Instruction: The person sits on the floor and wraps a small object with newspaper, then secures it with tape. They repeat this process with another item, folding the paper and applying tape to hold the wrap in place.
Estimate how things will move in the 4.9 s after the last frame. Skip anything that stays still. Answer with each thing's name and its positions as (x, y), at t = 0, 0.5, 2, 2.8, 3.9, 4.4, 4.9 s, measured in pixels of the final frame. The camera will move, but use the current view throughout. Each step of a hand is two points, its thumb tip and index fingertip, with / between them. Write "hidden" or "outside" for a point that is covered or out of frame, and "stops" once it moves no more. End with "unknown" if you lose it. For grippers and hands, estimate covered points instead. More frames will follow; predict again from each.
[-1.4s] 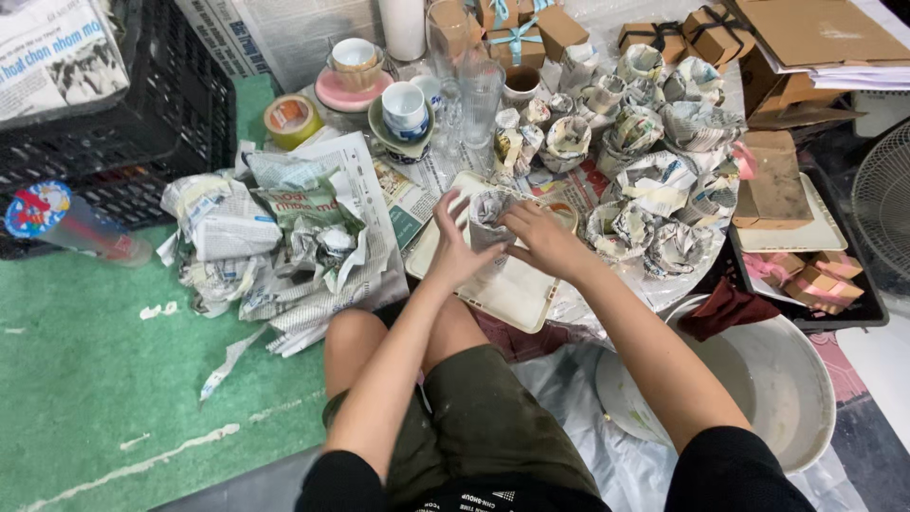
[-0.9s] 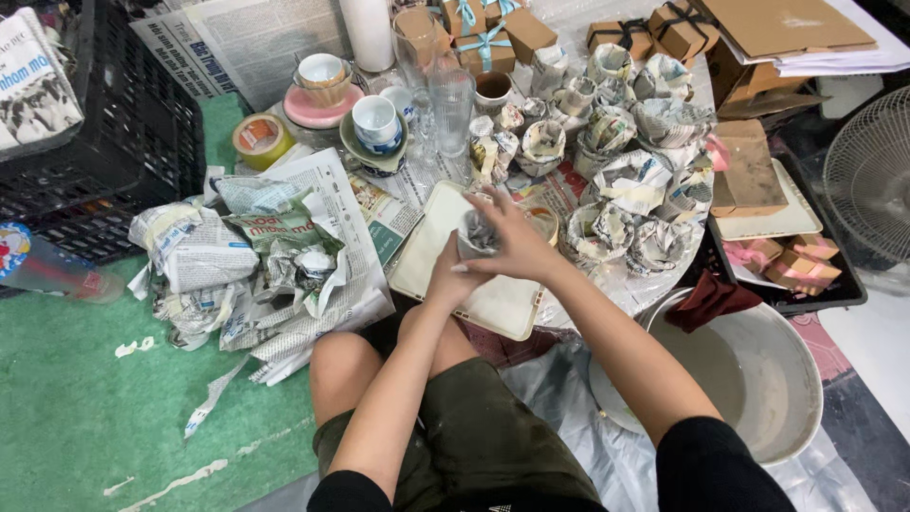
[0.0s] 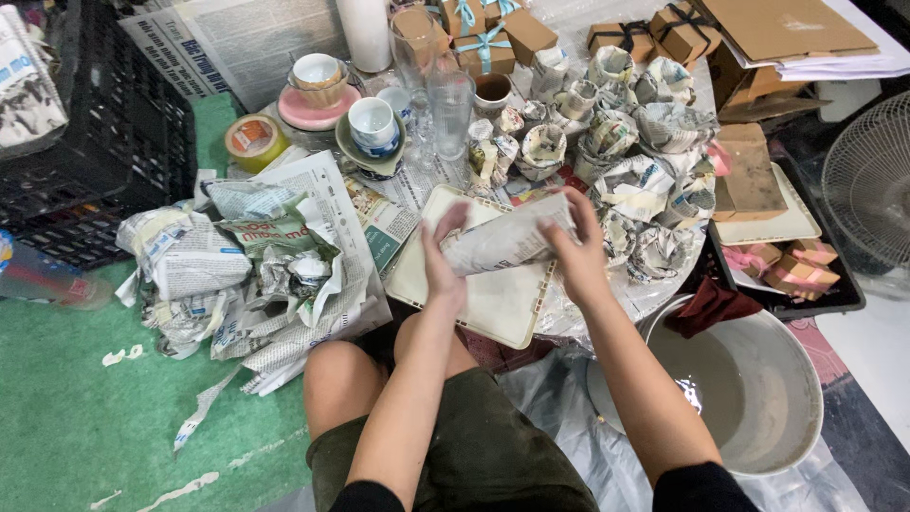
newspaper-wrapped tall glass: (508, 236) (580, 150) (564, 169) (507, 176) (574, 166) stops
thin roll of masking tape: (538, 233) (536, 234) (477, 231) (477, 229) (477, 229) (477, 229) (470, 234)
left hand: (421, 223)/(458, 205) (529, 253)/(524, 230) (502, 261)/(493, 234) (522, 175)/(459, 165) (545, 226)/(538, 191) (538, 243)/(533, 216) (499, 272)/(501, 236)
right hand: (547, 224)/(560, 190) (571, 150)/(598, 105) (561, 183)/(568, 124) (560, 209)/(551, 144) (563, 167)/(597, 130) (557, 168)/(594, 136) (551, 146)/(576, 105)

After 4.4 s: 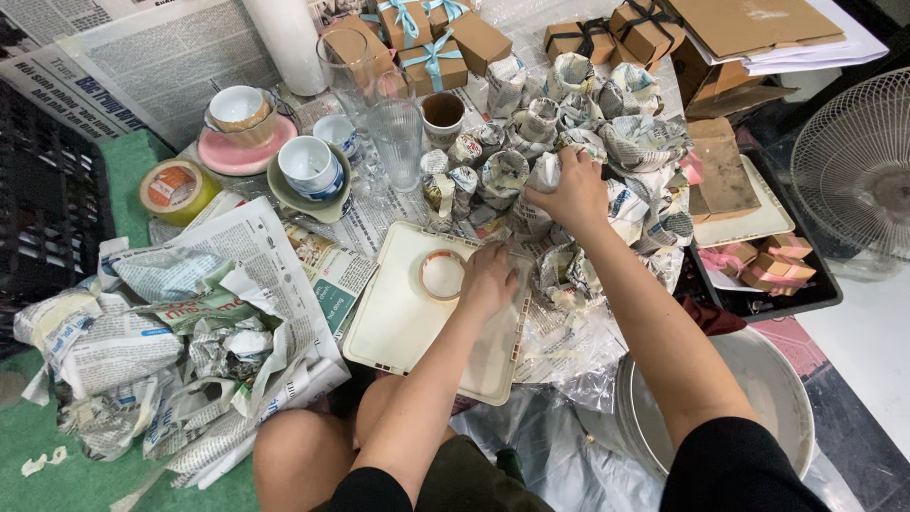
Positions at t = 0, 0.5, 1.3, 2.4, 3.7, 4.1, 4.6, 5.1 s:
thin roll of masking tape: (444, 274) (438, 277) (401, 278) (364, 320) stops
ribbed clear drinking glass: (398, 144) (398, 144) (403, 145) (460, 329) (466, 348) (400, 347) (386, 363) (381, 355)
flat newspaper sheet: (277, 284) (277, 284) (277, 284) (277, 284) (182, 341) (257, 335) (267, 377) (190, 387)
crumpled green-printed newspaper: (225, 330) (225, 330) (225, 330) (225, 330) (225, 330) (225, 330) (217, 278) (32, 282)
left hand: (513, 275)/(506, 245) (475, 308)/(473, 269) (427, 305)/(444, 287) (471, 388)/(433, 318) (254, 380)/(257, 354) (370, 379)/(369, 351) (278, 352)/(208, 296) (109, 359)/(116, 353)
right hand: (527, 195)/(563, 158) (517, 183)/(541, 138) (399, 154)/(419, 146) (483, 345)/(512, 261) (449, 361)/(456, 308) (405, 363)/(376, 314) (398, 389)/(359, 342) (389, 378)/(359, 321)

